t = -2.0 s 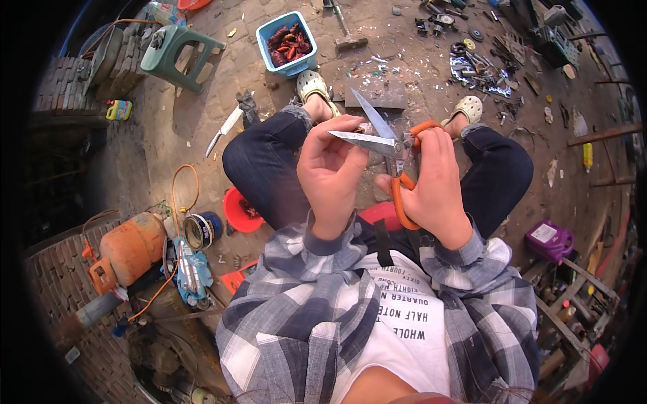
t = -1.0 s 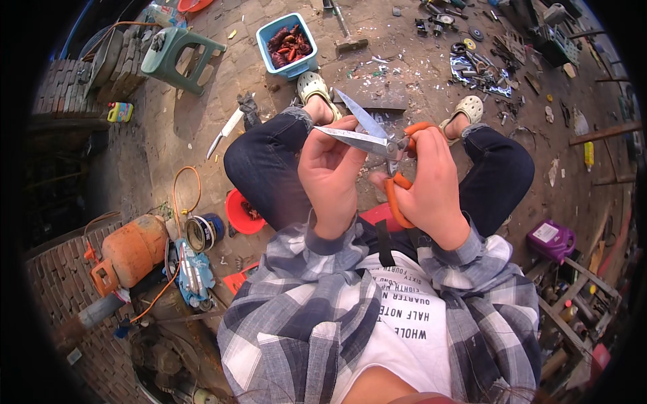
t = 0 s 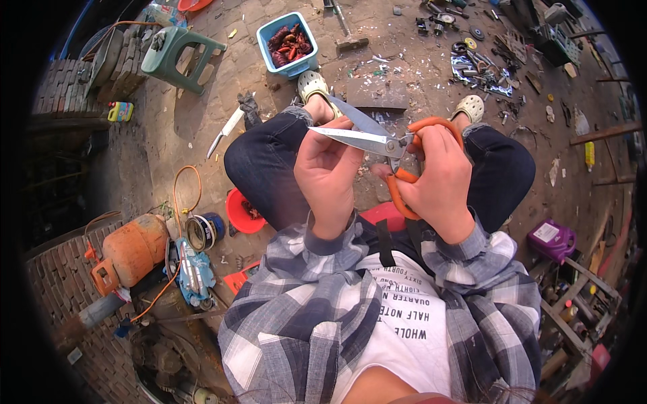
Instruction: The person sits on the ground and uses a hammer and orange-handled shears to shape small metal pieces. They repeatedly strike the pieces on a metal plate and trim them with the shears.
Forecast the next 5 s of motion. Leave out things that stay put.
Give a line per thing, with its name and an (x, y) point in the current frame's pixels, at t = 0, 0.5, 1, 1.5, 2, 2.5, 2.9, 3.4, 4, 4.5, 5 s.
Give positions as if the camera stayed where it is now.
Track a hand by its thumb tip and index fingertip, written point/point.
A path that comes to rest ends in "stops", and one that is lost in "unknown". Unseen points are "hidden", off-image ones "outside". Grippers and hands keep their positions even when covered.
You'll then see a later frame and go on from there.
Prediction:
orange-handled shears: (392, 147) (409, 140) (393, 147) (396, 157) (395, 144) (408, 151) (394, 147) (395, 155) (397, 164) (400, 155) (396, 158)
small metal piece: (359, 129) (358, 129) (360, 128) (367, 135) (362, 126) (347, 122) (355, 129) (358, 142) (363, 144) (362, 136) (362, 137)
left hand: (359, 140)/(347, 121) (363, 141)/(348, 123) (363, 144)/(347, 125) (366, 147)/(353, 127) (357, 140)/(350, 117) (341, 133)/(340, 112) (351, 137)/(349, 121) (355, 148)/(353, 135) (359, 149)/(358, 139) (361, 144)/(358, 128) (360, 145)/(359, 129)
right hand: (380, 168)/(415, 140) (385, 168)/(411, 142) (380, 175)/(410, 139) (384, 178)/(401, 152) (384, 173)/(412, 134) (395, 180)/(418, 144) (381, 176)/(409, 136) (380, 190)/(407, 141) (382, 194)/(408, 151) (389, 187)/(411, 145) (382, 187)/(407, 152)

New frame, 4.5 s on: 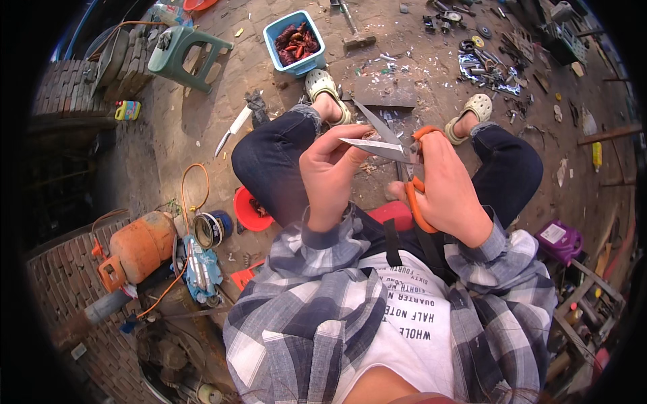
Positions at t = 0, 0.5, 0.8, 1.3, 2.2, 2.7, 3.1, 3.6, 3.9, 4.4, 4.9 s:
orange-handled shears: (407, 155) (403, 157) (418, 151) (412, 155) (402, 155) (399, 158) (400, 157) (419, 151) (419, 153) (410, 172) (411, 167)
small metal piece: (369, 135) (369, 136) (365, 127) (359, 124) (359, 132) (358, 129) (359, 128) (361, 134) (361, 136) (354, 125) (353, 122)
left hand: (368, 143)/(365, 126) (367, 144)/(366, 128) (361, 137)/(361, 117) (356, 137)/(353, 112) (354, 139)/(355, 123) (352, 136)/(355, 123) (355, 136)/(356, 122) (366, 147)/(347, 131) (367, 147)/(347, 134) (357, 136)/(342, 129) (354, 135)/(342, 117)
right hand: (396, 186)/(419, 144) (390, 186)/(414, 151) (402, 180)/(418, 149) (398, 184)/(425, 148) (390, 188)/(415, 148) (387, 186)/(412, 156) (389, 185)/(413, 154) (400, 180)/(423, 145) (402, 182)/(423, 150) (398, 194)/(422, 180) (396, 190)/(420, 161)

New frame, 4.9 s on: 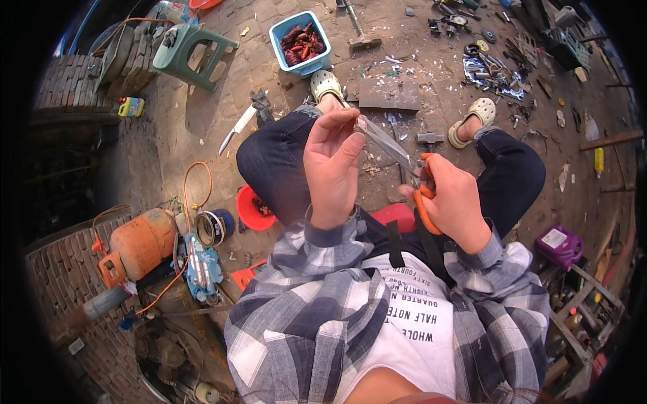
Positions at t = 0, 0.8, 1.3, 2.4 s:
orange-handled shears: (416, 170) (408, 158) (413, 159) (401, 160)
small metal piece: (360, 123) (359, 130) (363, 126) (363, 138)
left hand: (360, 136)/(349, 117) (361, 142)/(349, 122) (363, 139)/(351, 118) (364, 148)/(355, 135)
right hand: (401, 191)/(424, 164) (400, 181)/(424, 150) (397, 184)/(420, 150) (388, 188)/(414, 156)

